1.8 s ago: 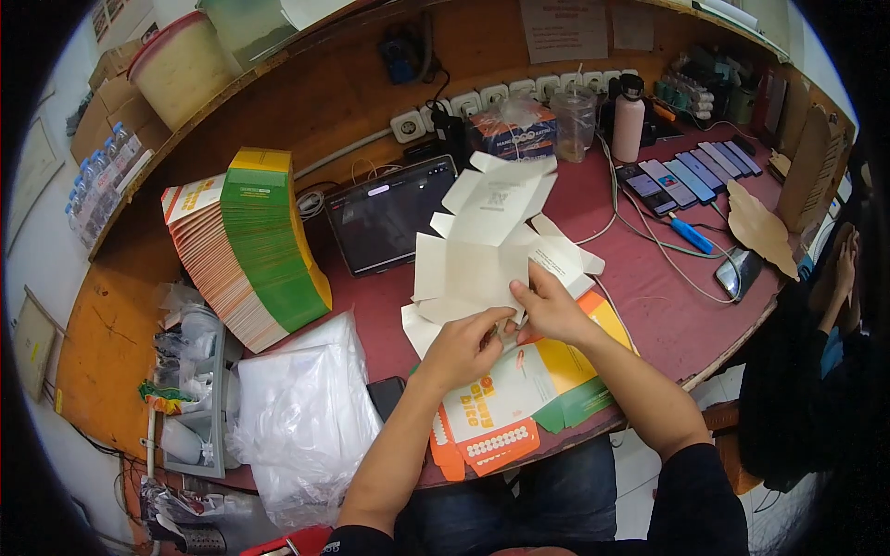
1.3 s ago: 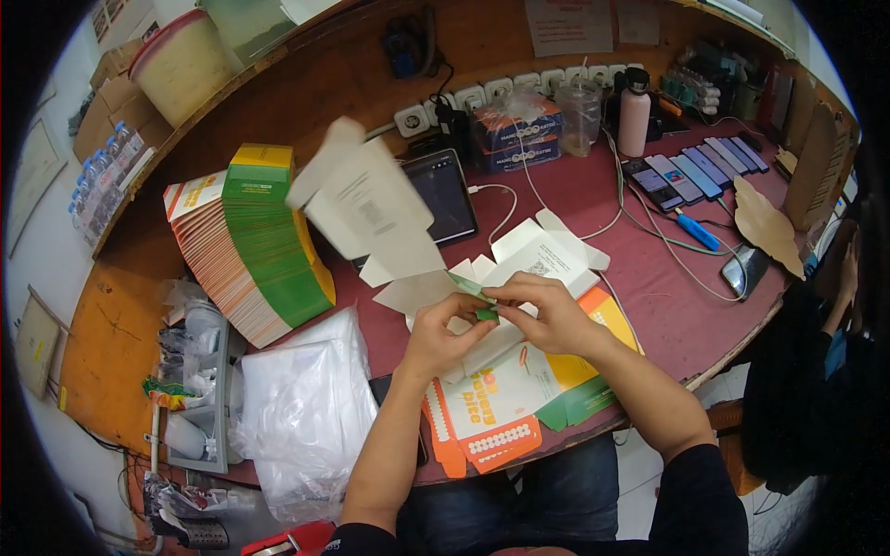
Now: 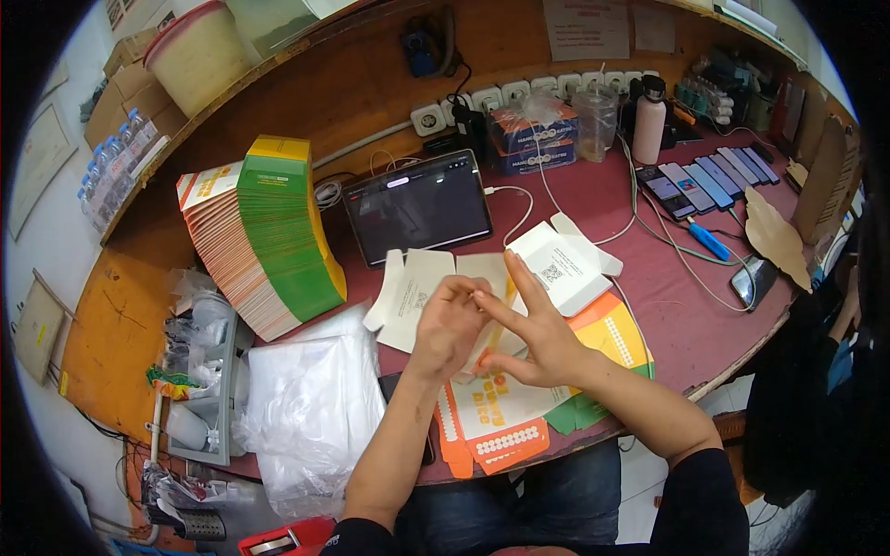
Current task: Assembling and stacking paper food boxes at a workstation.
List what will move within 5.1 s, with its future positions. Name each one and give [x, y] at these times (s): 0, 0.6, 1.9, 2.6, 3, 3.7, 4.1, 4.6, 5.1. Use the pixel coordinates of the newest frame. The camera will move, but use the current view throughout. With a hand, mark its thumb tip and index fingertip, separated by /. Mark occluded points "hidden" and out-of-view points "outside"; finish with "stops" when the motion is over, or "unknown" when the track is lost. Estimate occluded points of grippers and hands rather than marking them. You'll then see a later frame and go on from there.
orange, green and yellow paper food box: [448, 289] [448, 289] [434, 260] [430, 265] [423, 224] [406, 176] [420, 271] [416, 267] [368, 322]
left hand: [466, 314]/[474, 283] [486, 340]/[483, 335] [443, 210]/[441, 191] [443, 231]/[421, 207] [356, 230]/[405, 165] [474, 237]/[472, 169] [455, 247]/[443, 210] [468, 254]/[446, 212] [365, 234]/[367, 196]
right hand: [489, 351]/[481, 291] [509, 316]/[529, 247] [480, 199]/[471, 186] [470, 220]/[459, 211] [426, 266]/[402, 168] [491, 183]/[499, 107] [489, 214]/[459, 183] [474, 234]/[450, 178] [439, 290]/[382, 208]

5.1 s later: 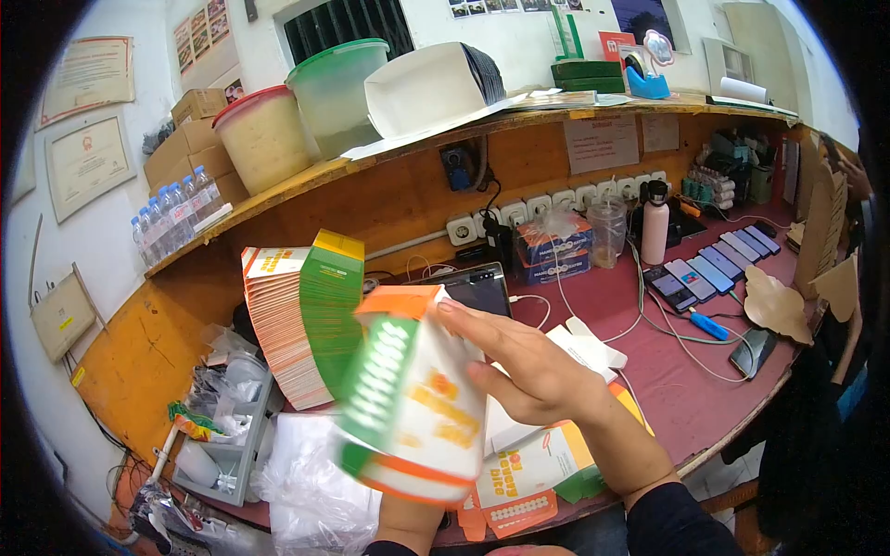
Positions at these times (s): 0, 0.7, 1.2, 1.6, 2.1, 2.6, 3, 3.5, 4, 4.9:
orange, green and yellow paper food box: [414, 393] [421, 325] [393, 330] [390, 342] [416, 367] [417, 372] [407, 363] [386, 310] [429, 321] [461, 350]
left hand: [414, 329]/[416, 299] [476, 361]/[468, 293] [423, 300]/[421, 288] [440, 320]/[432, 302] [435, 337]/[426, 317] [550, 328]/[548, 306] [630, 352]/[634, 329] [589, 348]/[591, 325] [524, 347]/[521, 323] [486, 327]/[472, 313]
right hand: [473, 370]/[441, 310] [480, 338]/[489, 276] [495, 324]/[477, 310] [497, 309]/[490, 294] [497, 314]/[496, 302] [483, 309]/[489, 302] [483, 321]/[478, 308] [450, 365]/[452, 288] [470, 353]/[462, 328] [510, 308]/[510, 297]

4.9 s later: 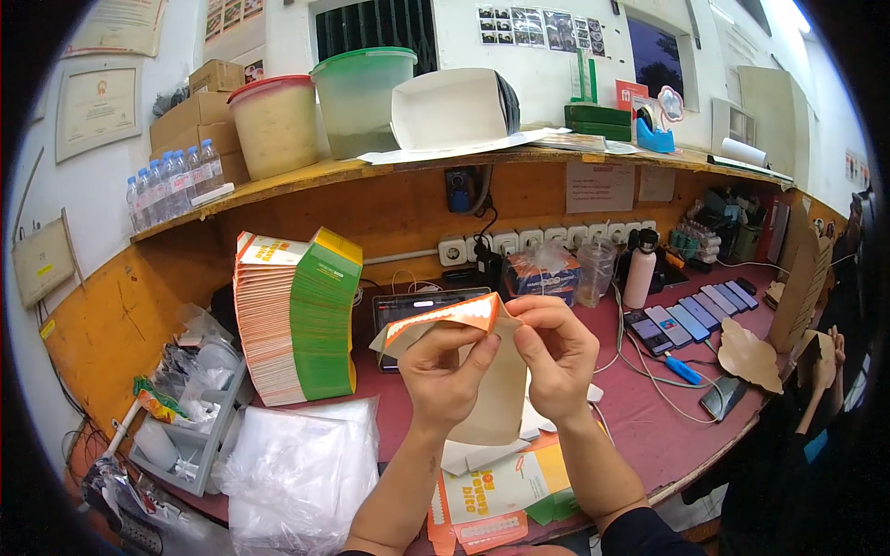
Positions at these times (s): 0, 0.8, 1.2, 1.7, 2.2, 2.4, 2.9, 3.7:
orange, green and yellow paper food box: [466, 364] [479, 344] [449, 311] [462, 252] [373, 356] [389, 346] [407, 334] [431, 335]
left hand: [492, 345]/[482, 330] [476, 347]/[475, 315] [453, 337]/[451, 323] [474, 347]/[491, 333] [433, 329]/[421, 313] [431, 340]/[432, 317] [410, 335]/[403, 313] [448, 357]/[447, 336]
right hand: [518, 330]/[520, 319] [496, 345]/[491, 322] [480, 373]/[499, 321] [529, 328]/[523, 299] [499, 347]/[498, 332] [505, 341]/[509, 335] [494, 352]/[502, 352] [483, 359]/[490, 358]

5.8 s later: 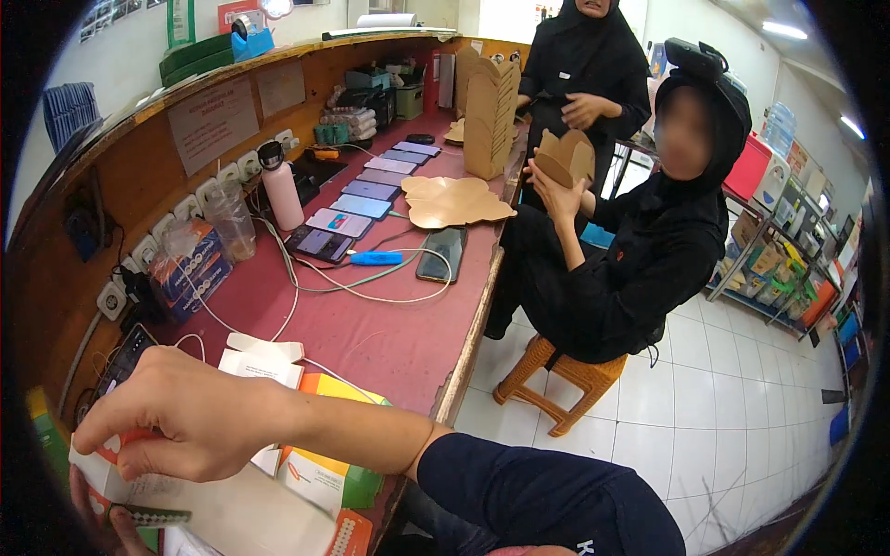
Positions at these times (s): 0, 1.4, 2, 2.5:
orange, green and yellow paper food box: [195, 500] [121, 503] [125, 410] [81, 401]
right hand: [135, 470]/[110, 452] [120, 479]/[94, 445] [173, 468]/[145, 444] [148, 462]/[87, 387]

